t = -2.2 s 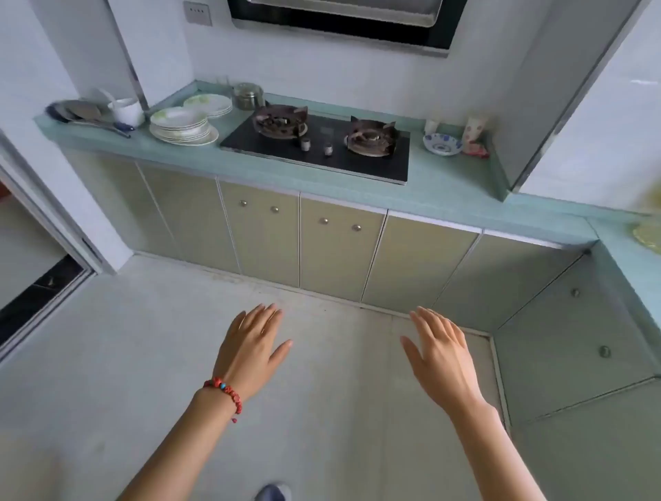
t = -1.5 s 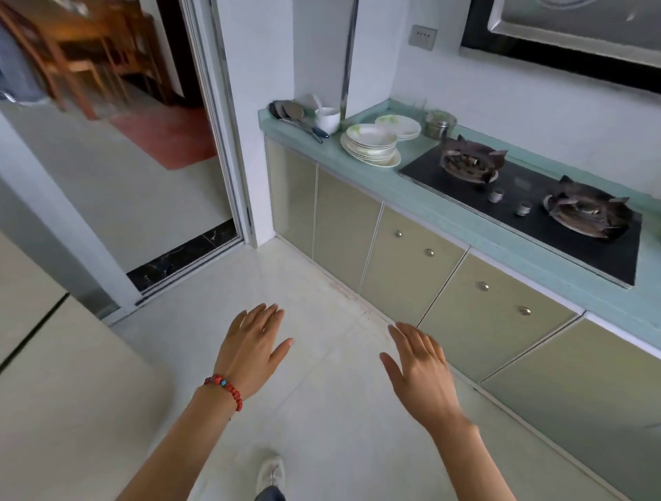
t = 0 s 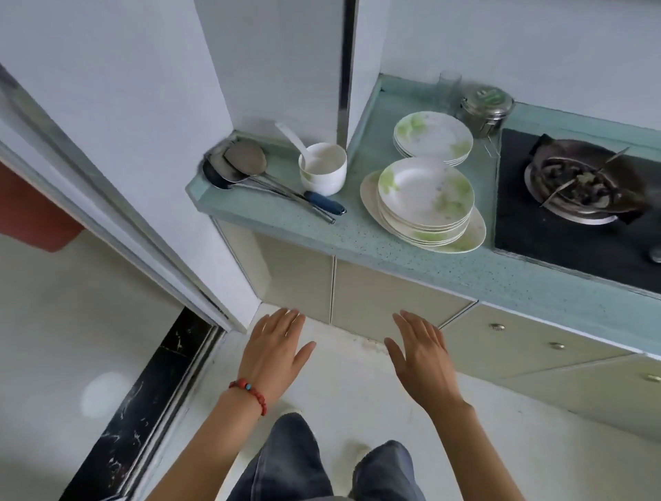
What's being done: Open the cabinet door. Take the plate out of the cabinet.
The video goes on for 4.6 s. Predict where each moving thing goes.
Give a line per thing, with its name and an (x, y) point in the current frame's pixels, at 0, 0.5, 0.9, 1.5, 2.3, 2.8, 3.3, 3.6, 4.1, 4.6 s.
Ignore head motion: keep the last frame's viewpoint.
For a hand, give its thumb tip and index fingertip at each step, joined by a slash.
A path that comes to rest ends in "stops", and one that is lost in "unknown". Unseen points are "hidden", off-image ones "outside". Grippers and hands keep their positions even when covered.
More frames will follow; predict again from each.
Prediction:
olive-green cabinet door: (294, 274) (294, 274) (294, 272) (293, 267) (243, 278) (230, 295) (216, 298) (204, 288) stops
olive-green cabinet door: (387, 303) (387, 303) (403, 306) (399, 305) (403, 335) (405, 361) (409, 379) (427, 371) stops
left hand: (309, 347)/(296, 327) (298, 278)/(292, 278) (318, 258)/(319, 250) (319, 267)/(316, 263) (260, 321)/(252, 323) (212, 336)/(209, 333) (172, 339)/(169, 334) (208, 353)/(207, 338) (266, 355)/(263, 339) (316, 343)/(311, 325)
right hand: (390, 339)/(397, 317) (340, 292)/(347, 279) (347, 265)/(343, 258) (337, 273)/(341, 276) (345, 347)/(344, 357) (377, 400)/(374, 409) (414, 440)/(415, 438) (361, 432)/(385, 430) (337, 387)/(356, 371) (370, 355)/(384, 343)

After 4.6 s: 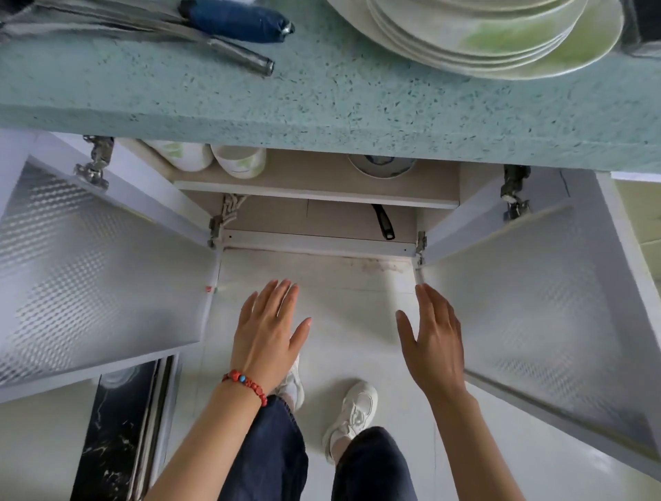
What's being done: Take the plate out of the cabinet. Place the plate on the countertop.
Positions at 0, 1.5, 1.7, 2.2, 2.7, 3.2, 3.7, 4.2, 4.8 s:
blue and white floral plate: (381, 163) (381, 144) (383, 144) (385, 152) (381, 233) (440, 379) outside hidden hidden
left hand: (308, 319)/(291, 290) (351, 148)/(347, 145) (345, 145)/(348, 145) (350, 150)/(356, 154) (334, 230)/(331, 220) (311, 346)/(311, 319) (461, 363)/(549, 366) outside unknown
right hand: (400, 311)/(418, 286) (420, 148)/(418, 150) (415, 152)/(412, 155) (422, 162)/(417, 165) (428, 242)/(423, 241) (509, 383)/(495, 370) outside unknown

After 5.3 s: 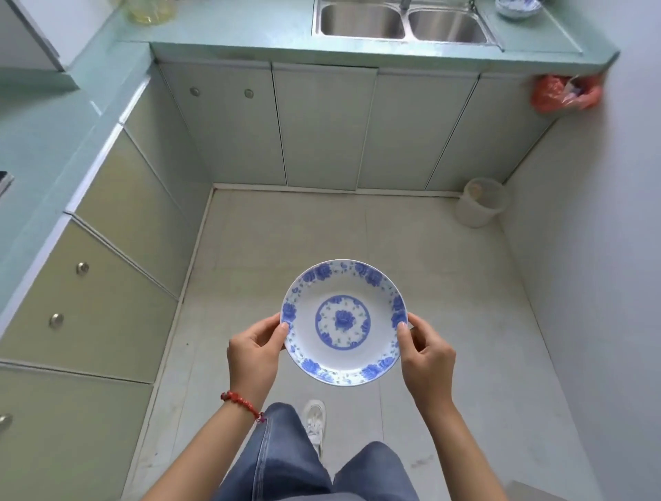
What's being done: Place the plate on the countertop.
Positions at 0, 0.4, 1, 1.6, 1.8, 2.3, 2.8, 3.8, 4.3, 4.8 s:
blue and white floral plate: (344, 322) (348, 213) (343, 103) (281, 55) (250, 56) (201, 74) (94, 79) (25, 114) (26, 121) outside
left hand: (285, 324)/(285, 310) (303, 218)/(302, 205) (306, 113)/(306, 103) (253, 68)/(250, 62) (227, 75)/(222, 70) (192, 95)/(184, 92) (76, 101)/(66, 99) (8, 136)/outside (10, 142)/(1, 147) outside
right hand: (401, 324)/(394, 313) (394, 212)/(388, 205) (377, 98)/(372, 93) (309, 44)/(303, 40) (273, 42)/(266, 40) (212, 56)/(206, 56) (113, 60)/(108, 62) (43, 92)/(39, 95) (44, 100)/(40, 102) (18, 96)/(20, 101)

